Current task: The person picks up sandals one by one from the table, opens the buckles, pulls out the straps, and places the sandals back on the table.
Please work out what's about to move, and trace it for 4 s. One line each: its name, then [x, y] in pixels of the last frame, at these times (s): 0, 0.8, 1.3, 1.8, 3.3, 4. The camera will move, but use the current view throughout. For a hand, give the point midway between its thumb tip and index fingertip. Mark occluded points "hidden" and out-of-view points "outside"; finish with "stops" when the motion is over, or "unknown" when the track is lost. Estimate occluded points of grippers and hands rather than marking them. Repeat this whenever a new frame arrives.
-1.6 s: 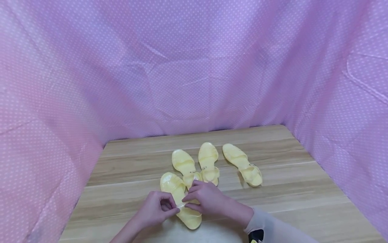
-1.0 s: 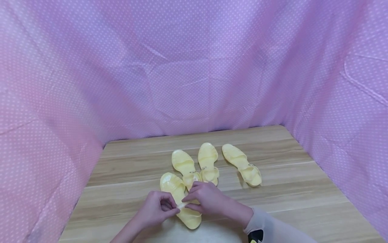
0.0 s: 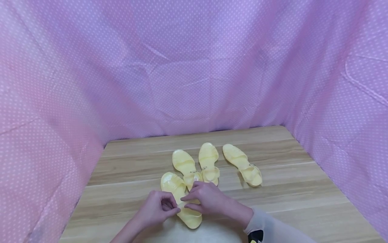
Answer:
pale yellow sandal: [180, 200] [181, 201] [181, 200] [162, 183] [158, 173] [158, 173]
pale yellow sandal: [188, 171] [188, 171] [188, 171] [188, 171] [188, 170] [193, 179]
left hand: [176, 214] [177, 208] [166, 179] [156, 160] [181, 159] [178, 167]
right hand: [181, 207] [181, 204] [190, 223] [165, 207] [191, 184] [201, 195]

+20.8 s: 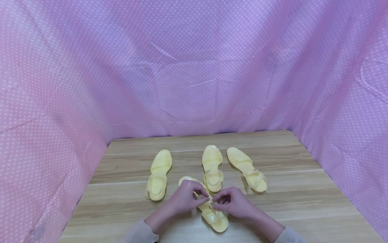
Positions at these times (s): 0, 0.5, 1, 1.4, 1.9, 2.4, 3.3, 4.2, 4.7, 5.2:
left hand: [208, 201] [222, 196] [209, 213] [208, 213] [208, 212] [208, 210] [211, 207] [210, 206] [209, 204] [211, 201]
right hand: [212, 207] [228, 186] [209, 206] [209, 208] [210, 206] stops

